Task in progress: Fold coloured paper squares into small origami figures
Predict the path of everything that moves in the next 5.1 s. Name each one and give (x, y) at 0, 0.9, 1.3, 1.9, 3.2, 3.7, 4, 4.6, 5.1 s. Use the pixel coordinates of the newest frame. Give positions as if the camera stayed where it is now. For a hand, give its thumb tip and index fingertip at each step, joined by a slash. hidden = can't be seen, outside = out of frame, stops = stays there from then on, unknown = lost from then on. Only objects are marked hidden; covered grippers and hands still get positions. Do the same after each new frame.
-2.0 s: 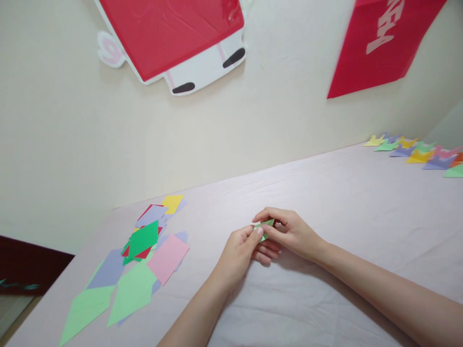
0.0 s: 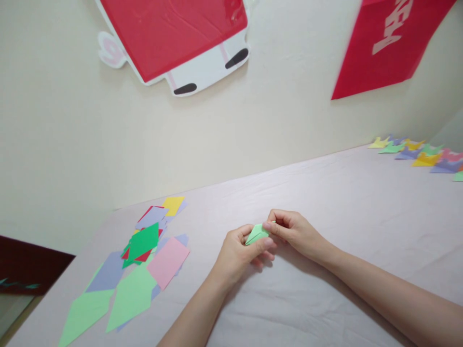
left hand: (275, 240)/(271, 240) (261, 229)/(256, 231) (265, 235)/(256, 220) (258, 231)/(251, 228) (257, 234)/(256, 240) (258, 235)/(258, 239) (253, 230)/(253, 237) (257, 231)/(256, 234) (262, 232)/(260, 241)
right hand: (262, 223)/(273, 234) (263, 235)/(258, 232) (265, 225)/(266, 230) (262, 228)/(260, 228) (262, 227)/(265, 233) (261, 230)/(263, 235) (260, 225)/(263, 225) (259, 226)/(260, 229) (259, 226)/(263, 233)

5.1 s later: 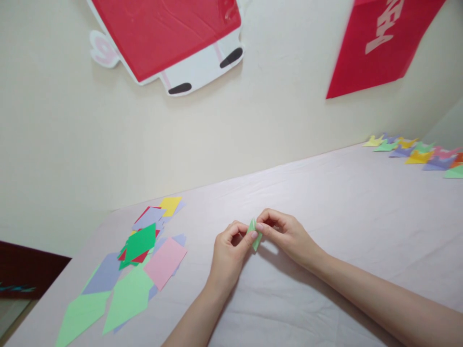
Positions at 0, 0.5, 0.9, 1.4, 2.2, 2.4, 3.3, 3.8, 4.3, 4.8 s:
left hand: (258, 231)/(257, 240) (255, 232)/(254, 238) (255, 231)/(254, 237) (254, 229)/(254, 237) (250, 227)/(249, 230) (251, 227)/(251, 231) (252, 228)/(252, 232) (256, 229)/(256, 234) (249, 228)/(251, 235) (252, 225)/(252, 233)
right hand: (255, 225)/(259, 232) (255, 226)/(259, 231) (256, 227)/(260, 232) (254, 228)/(258, 232) (254, 235)/(256, 235) (253, 233)/(256, 234) (254, 233)/(258, 238) (254, 229)/(265, 236) (254, 226)/(261, 235) (253, 230)/(263, 238)

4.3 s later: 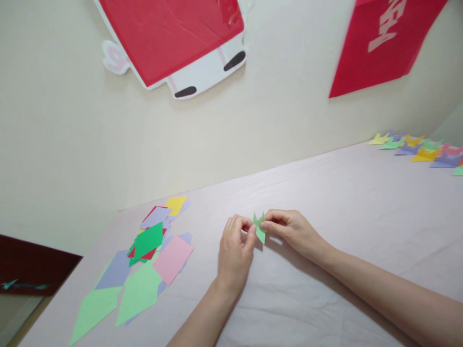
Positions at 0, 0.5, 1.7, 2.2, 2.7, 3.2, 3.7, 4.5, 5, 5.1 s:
light green origami figure: (259, 228) (260, 236) (259, 231) (260, 230) (265, 219) (270, 214) (265, 222) stops
left hand: (254, 226)/(255, 232) (257, 223)/(257, 231) (267, 229)/(265, 235) (268, 229)/(267, 235) (268, 229)/(269, 240) (269, 235)/(270, 242) (270, 232)/(264, 228) (258, 225)/(257, 229) stops
right hand: (259, 224)/(266, 233) (257, 228)/(267, 235) (262, 221)/(267, 228) (262, 218)/(266, 225) (261, 219)/(269, 226) (267, 211)/(276, 217) (264, 217)/(268, 224) (261, 222)/(265, 226) stops

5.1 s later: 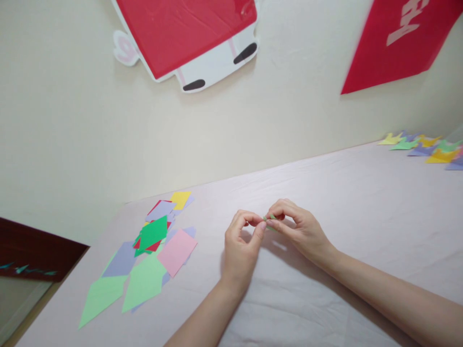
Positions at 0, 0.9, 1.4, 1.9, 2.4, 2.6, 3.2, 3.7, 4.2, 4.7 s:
left hand: (263, 223)/(263, 227) (262, 220)/(264, 228) (266, 221)/(266, 227) (268, 222)/(265, 226) (268, 224)/(267, 228) (270, 226)/(269, 229) (259, 217)/(258, 227) (259, 220)/(254, 231) (265, 223)/(260, 234) (260, 221)/(260, 220)

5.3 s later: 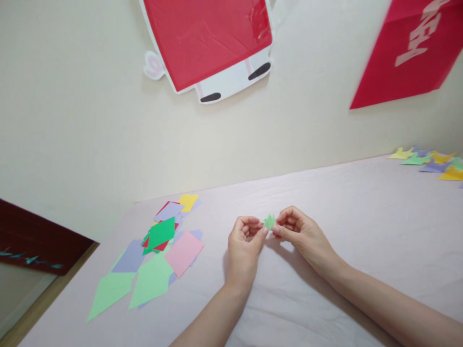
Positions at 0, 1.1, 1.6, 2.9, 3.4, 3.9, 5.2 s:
light green origami figure: (269, 223) (269, 230) (271, 232) (269, 226) (270, 225) (271, 229) hidden
left hand: (268, 229)/(258, 224) (276, 235)/(274, 244) (277, 236)/(273, 244) (273, 234)/(273, 240) (266, 227)/(271, 236) (274, 235)/(275, 236) (277, 235)/(277, 236)
right hand: (271, 227)/(280, 224) (271, 222)/(274, 233) (271, 222)/(279, 235) (275, 225)/(276, 227) (279, 226)/(279, 230) (273, 228)/(274, 233) unknown

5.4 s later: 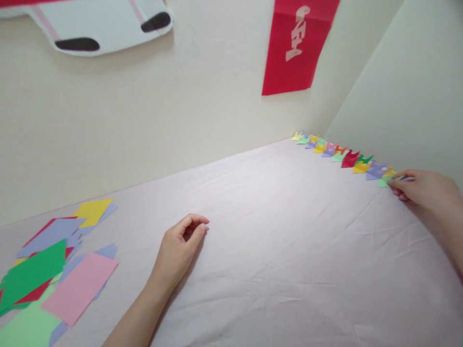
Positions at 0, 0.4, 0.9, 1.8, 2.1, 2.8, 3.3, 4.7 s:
lavender paper square: (51, 236) (51, 236) (51, 236) (51, 236) (59, 236) (39, 235) (214, 236) (217, 240)
left hand: (206, 224)/(208, 225) (206, 224)/(208, 225) (202, 228)/(208, 226) (29, 288)/(25, 278) (38, 237)/(26, 236) (11, 233)/outside (209, 248)/(212, 236) (232, 282)/(219, 248)

